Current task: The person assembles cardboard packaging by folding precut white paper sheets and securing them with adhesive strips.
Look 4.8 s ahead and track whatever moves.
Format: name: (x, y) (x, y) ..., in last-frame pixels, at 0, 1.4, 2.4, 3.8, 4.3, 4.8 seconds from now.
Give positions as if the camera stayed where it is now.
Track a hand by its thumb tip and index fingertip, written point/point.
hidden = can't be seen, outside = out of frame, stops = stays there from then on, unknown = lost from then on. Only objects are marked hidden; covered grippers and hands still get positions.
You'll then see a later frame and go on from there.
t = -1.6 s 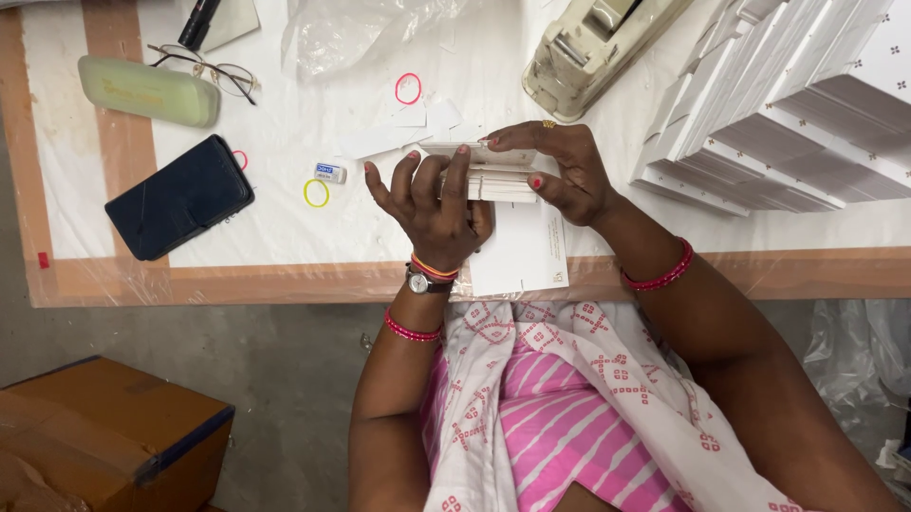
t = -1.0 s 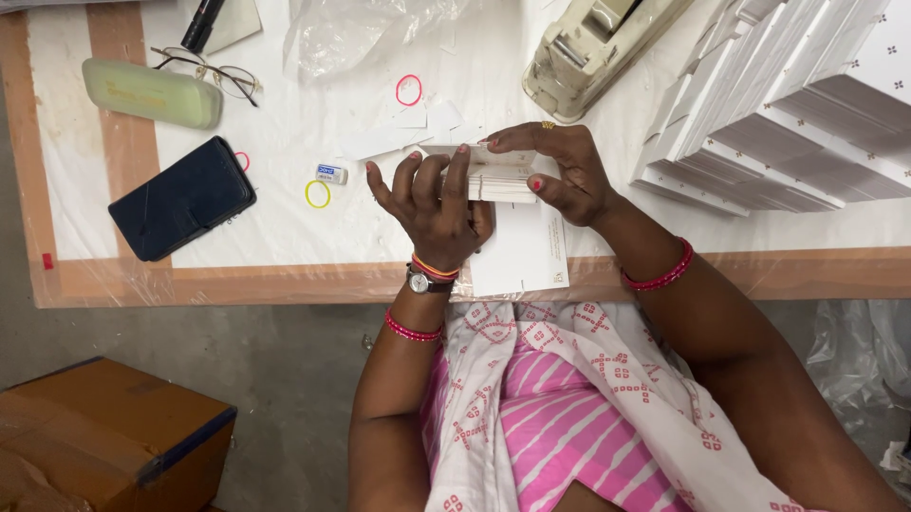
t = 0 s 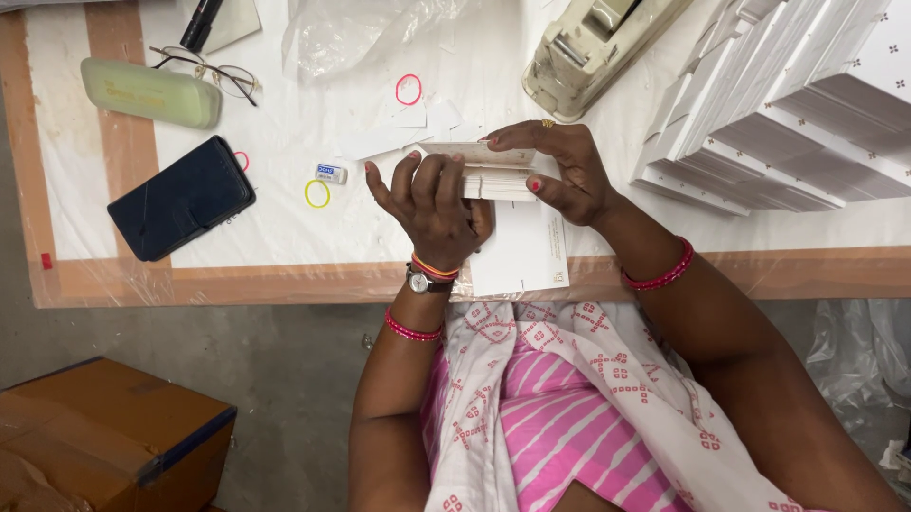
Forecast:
stack of white precut cards: (481, 172) (483, 172) (478, 160) (510, 246) stops
left hand: (467, 193)/(459, 159) (468, 188)/(459, 171) (445, 169)/(431, 131) (464, 260)/(472, 258) (452, 264)/(445, 229) (458, 262)/(451, 232)
right hand: (533, 186)/(498, 148) (529, 134)/(507, 144) (510, 166)/(511, 138) (551, 244)/(557, 249) (584, 257)/(577, 224) (545, 264)/(563, 207)

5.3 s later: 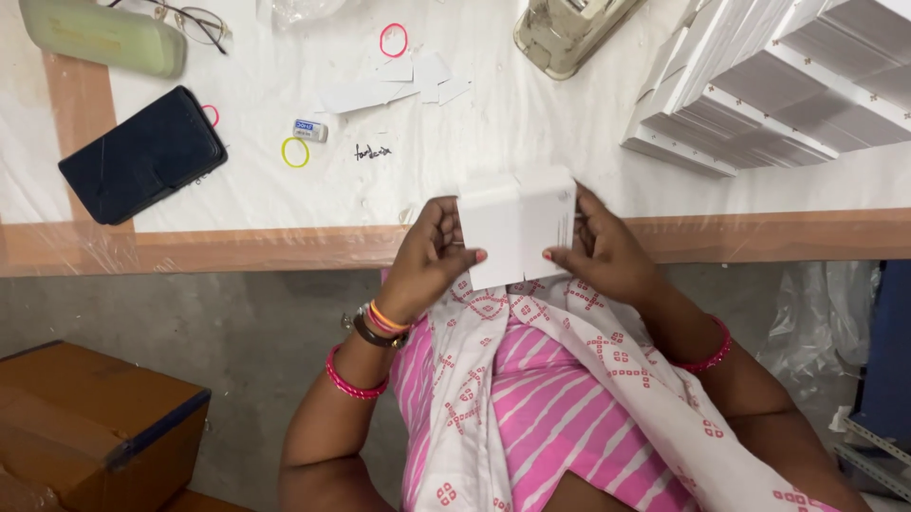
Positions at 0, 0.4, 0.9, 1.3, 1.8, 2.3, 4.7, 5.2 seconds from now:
stack of white precut cards: (517, 228) (525, 218) (530, 216) (531, 215) (529, 213) (529, 214) (521, 210) (522, 212)
wire-rimmed eyeglasses: (171, 14) (171, 14) (129, 6) (150, 20) (135, 140) (84, 100) stops
phone in dark blue flip case: (142, 155) (142, 155) (142, 155) (142, 155) (142, 155) (123, 157) (95, 117) (95, 117)
left hand: (481, 255)/(473, 210) (479, 242)/(472, 177) (196, 28)/(190, 13) (127, 7)/(133, 12) (134, 158)/(149, 136) (200, 182)/(56, 189) unknown
right hand: (552, 252)/(561, 184) (545, 227)/(560, 167) (547, 226)/(563, 168) (545, 227)/(561, 169) (540, 225)/(556, 165) (542, 225)/(558, 167) (553, 217)/(551, 175) (552, 218)/(553, 175)

